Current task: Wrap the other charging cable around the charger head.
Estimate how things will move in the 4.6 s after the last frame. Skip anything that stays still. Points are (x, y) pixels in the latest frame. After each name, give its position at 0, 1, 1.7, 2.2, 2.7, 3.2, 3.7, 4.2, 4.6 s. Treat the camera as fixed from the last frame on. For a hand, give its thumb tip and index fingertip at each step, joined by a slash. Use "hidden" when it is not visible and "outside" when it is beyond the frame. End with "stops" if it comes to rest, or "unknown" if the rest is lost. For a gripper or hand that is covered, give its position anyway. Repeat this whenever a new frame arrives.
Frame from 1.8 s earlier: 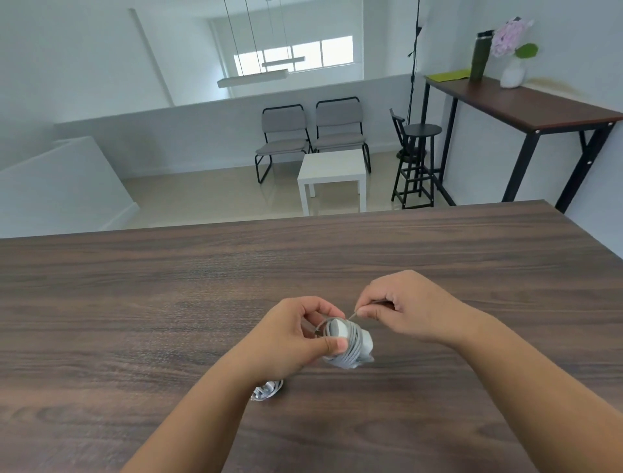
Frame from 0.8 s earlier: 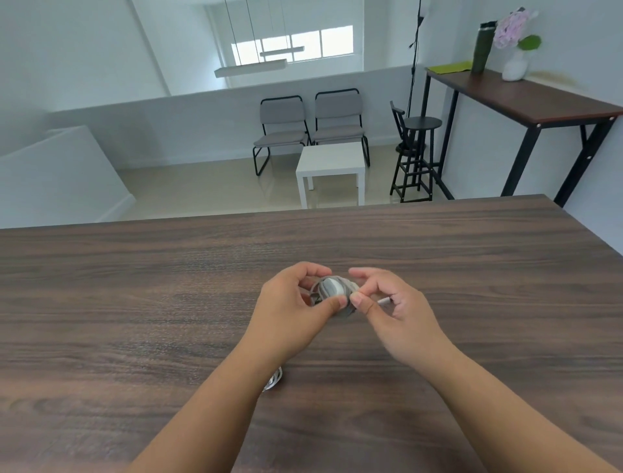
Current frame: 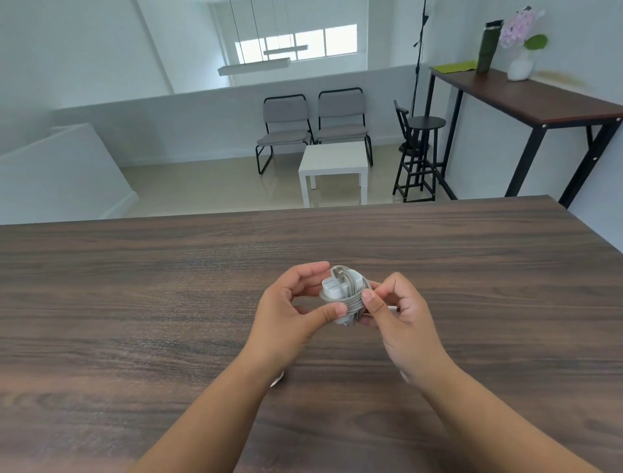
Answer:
white charger head wrapped in grey cable: (345, 295) (328, 288) (327, 293) (333, 297) (350, 318) (333, 295) (313, 273) (313, 282) (309, 278)
left hand: (348, 312)/(329, 268) (342, 277)/(332, 264) (335, 277)/(335, 275) (354, 324)/(344, 267) (365, 344)/(365, 289) (353, 318)/(339, 271) (340, 292)/(296, 252) (340, 300)/(298, 262) (335, 299)/(300, 253)
right hand: (364, 291)/(372, 306) (354, 307)/(362, 318) (347, 316)/(354, 317) (357, 301)/(360, 307) (365, 308)/(368, 314) (360, 296)/(368, 287) (364, 266)/(355, 262) (343, 289)/(349, 280) (342, 291)/(339, 282)

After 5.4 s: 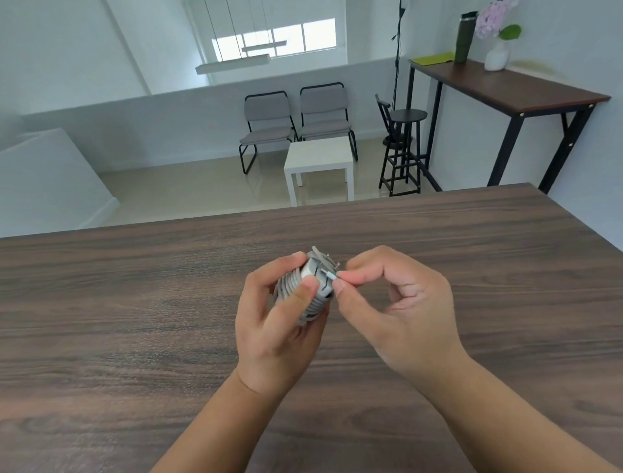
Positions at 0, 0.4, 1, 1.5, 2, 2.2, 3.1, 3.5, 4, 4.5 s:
white charger head wrapped in grey cable: (307, 286) (303, 286) (308, 285) (319, 286) (320, 297) (329, 305) (329, 307) (332, 303) (335, 304) (329, 297)
left hand: (326, 291)/(313, 272) (315, 286)/(324, 278) (313, 287)/(330, 286) (322, 295)/(341, 289) (337, 310)/(331, 282) (348, 318)/(342, 290) (349, 331)/(334, 284) (349, 322)/(334, 277) (345, 326)/(340, 273) (342, 320)/(328, 266)
right hand: (337, 282)/(342, 282) (334, 283)/(336, 282) (334, 285)/(335, 283) (344, 279)/(365, 277) (353, 291)/(342, 267) (361, 291)/(345, 277) (354, 298)/(353, 296) (361, 304)/(363, 294) (363, 312)/(368, 301) (362, 316)/(359, 287)

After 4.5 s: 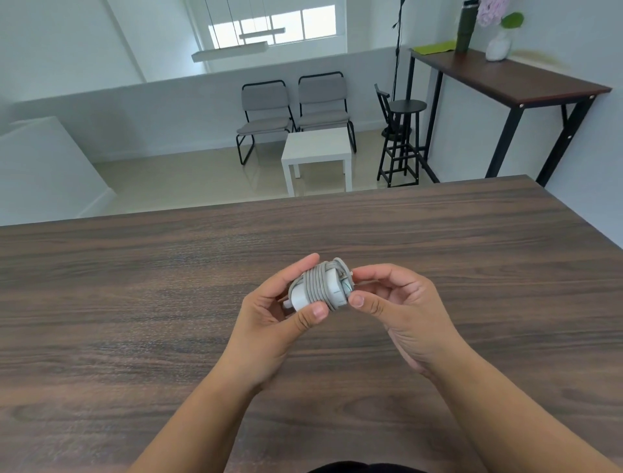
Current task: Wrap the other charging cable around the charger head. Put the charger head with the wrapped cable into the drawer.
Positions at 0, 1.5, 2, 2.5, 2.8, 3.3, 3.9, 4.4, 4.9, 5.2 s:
white charger head wrapped in grey cable: (320, 287) (238, 328) (175, 383) (166, 379) (175, 376) stops
round charger bundle with pale cable: (258, 373) (258, 373) (231, 373) (196, 384) (215, 378) stops
left hand: (332, 309)/(320, 256) (254, 353)/(229, 303) (189, 391)/(156, 363) (160, 393)/(144, 364) (111, 415)/(117, 384) outside outside (214, 459)/(215, 463) (198, 452)/(213, 471) outside
right hand: (352, 306)/(350, 277) (304, 345)/(292, 315) (242, 394)/(235, 342) (196, 413)/(189, 354) (198, 424)/(211, 347) outside outside (283, 440)/(287, 446) (282, 438)/(287, 447) (281, 448)/(288, 449)

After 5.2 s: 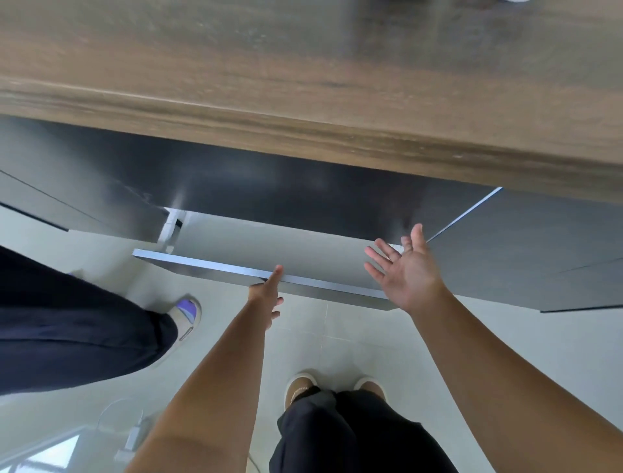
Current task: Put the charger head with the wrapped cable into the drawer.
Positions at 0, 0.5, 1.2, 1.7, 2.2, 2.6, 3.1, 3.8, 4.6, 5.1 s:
white charger head wrapped in grey cable: outside outside outside outside outside (438, 334) (330, 316) (326, 288) (327, 290) (334, 282)
round charger bundle with pale cable: outside outside outside outside hidden hidden (435, 332) (368, 300) (370, 304) (379, 295)
dark drawer with white interior and metal knob: (270, 283) (265, 310) (265, 310) (265, 310) (265, 310) (265, 310) (265, 310) (265, 310) (265, 310) (266, 305)
left hand: (282, 262)/(279, 285) (217, 278)/(247, 286) outside outside unknown
right hand: (416, 223)/(401, 234) (437, 260)/(415, 238) outside outside outside outside (401, 312)/(403, 311) (358, 293)/(361, 282) (362, 290)/(358, 280) (397, 343)/(397, 343)

